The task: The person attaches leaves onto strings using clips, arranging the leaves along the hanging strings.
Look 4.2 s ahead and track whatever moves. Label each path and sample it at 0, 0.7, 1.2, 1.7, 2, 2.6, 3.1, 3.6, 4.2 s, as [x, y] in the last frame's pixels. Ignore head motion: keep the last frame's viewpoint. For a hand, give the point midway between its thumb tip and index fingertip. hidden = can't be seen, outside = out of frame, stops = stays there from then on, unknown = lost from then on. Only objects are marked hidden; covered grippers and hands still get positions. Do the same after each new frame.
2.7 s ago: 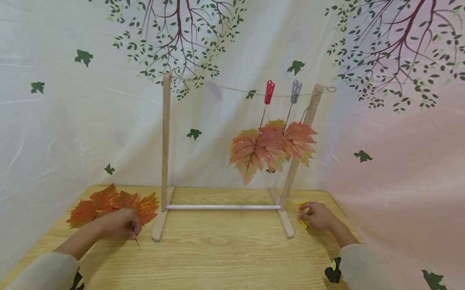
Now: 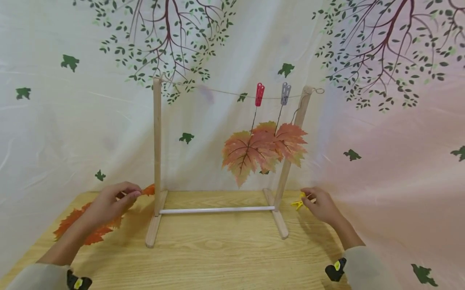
orange maple leaf: [132, 201] [129, 206] [145, 200] [166, 204] [174, 201] [193, 188] [205, 181] [211, 167] [219, 159]
yellow clothespin: [302, 196] [298, 189] [291, 184] [280, 179] [274, 175] [260, 164] [252, 148] [248, 121] [245, 91]
left hand: [141, 194] [139, 181] [150, 174] [172, 174] [183, 171] [200, 160] [210, 148] [217, 133] [229, 124]
right hand: [301, 195] [297, 188] [289, 184] [277, 179] [271, 175] [258, 162] [251, 144] [249, 116] [247, 85]

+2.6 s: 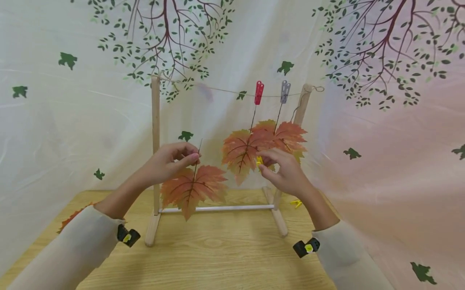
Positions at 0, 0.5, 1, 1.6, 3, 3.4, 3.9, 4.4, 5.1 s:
orange maple leaf: [193, 187] [204, 180] [211, 166] [219, 158] [226, 148] [230, 148] [232, 147] stops
yellow clothespin: [259, 163] [251, 146] [248, 120] [244, 90] [238, 82] [239, 82] [237, 84] stops
left hand: [199, 159] [210, 147] [216, 131] [228, 122] [233, 112] [234, 112] [236, 108] stops
right hand: [258, 161] [251, 143] [249, 115] [246, 83] [239, 73] stops

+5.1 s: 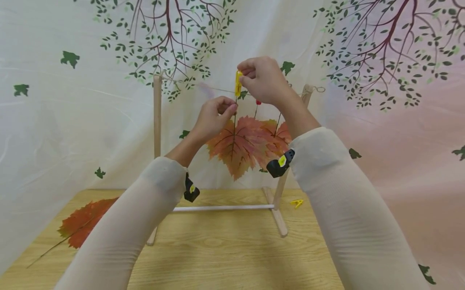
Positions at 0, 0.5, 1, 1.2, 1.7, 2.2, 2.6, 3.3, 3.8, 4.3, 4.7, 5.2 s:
orange maple leaf: [85, 220] [85, 220] [85, 220] [85, 220] [85, 220] [85, 220] [85, 220] [85, 220] [85, 220] [96, 220] [93, 219] [98, 217]
left hand: [237, 107] [235, 110] [223, 113] [218, 116] [198, 130] [169, 144] [147, 158] [119, 191] [89, 217] [77, 238] [77, 239] [92, 240]
right hand: [239, 73] [243, 68] [271, 62] [285, 63] [311, 80] [323, 111] [319, 138] [308, 173] [298, 195] [291, 203] [291, 205] [292, 213]

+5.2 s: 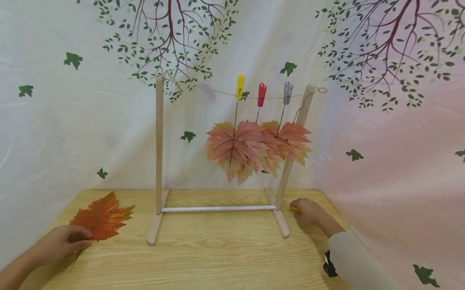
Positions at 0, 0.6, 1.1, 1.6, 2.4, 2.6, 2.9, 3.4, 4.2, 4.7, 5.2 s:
orange maple leaf: [102, 217] [106, 218] [110, 217] [101, 217] [117, 216] [120, 216] [115, 218] [110, 217] [121, 222] [143, 221] [162, 216]
yellow clothespin: [294, 209] [295, 210] [293, 211] [293, 211] [294, 211] [294, 207] [293, 205] [286, 205] [269, 206] [258, 205] [246, 202]
left hand: [94, 240] [96, 244] [108, 245] [114, 245] [126, 229] [125, 223] [122, 215] [117, 206] [133, 199] [151, 195] [169, 189]
right hand: [294, 213] [291, 212] [291, 213] [290, 213] [292, 211] [292, 208] [292, 206] [286, 206] [267, 207] [256, 207] [245, 202]

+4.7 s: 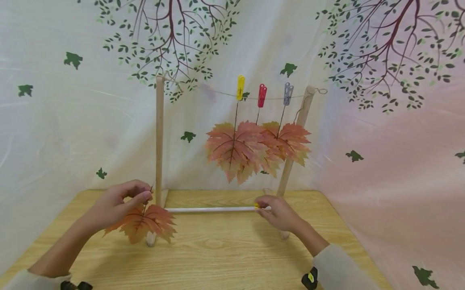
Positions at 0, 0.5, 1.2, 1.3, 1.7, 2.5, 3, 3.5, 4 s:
orange maple leaf: [143, 222] [162, 216] [180, 205] [181, 202] [185, 191] [195, 169] [198, 161] [198, 153] [200, 150]
yellow clothespin: [258, 205] [246, 203] [236, 193] [235, 190] [232, 179] [232, 131] [231, 102] [227, 85] [216, 79]
left hand: [151, 195] [169, 190] [186, 176] [187, 173] [193, 161] [205, 139] [207, 129] [207, 118] [208, 114]
right hand: [256, 208] [245, 203] [235, 191] [234, 188] [231, 176] [231, 126] [230, 95] [226, 78] [215, 69]

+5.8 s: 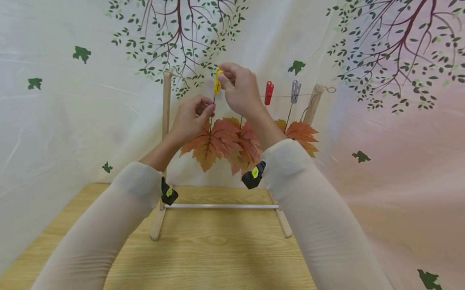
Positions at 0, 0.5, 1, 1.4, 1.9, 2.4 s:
left hand: [215, 107] [215, 108] [215, 109] [213, 108] [207, 107] [193, 116]
right hand: [218, 71] [217, 72] [217, 73] [219, 70] [224, 66] [251, 81]

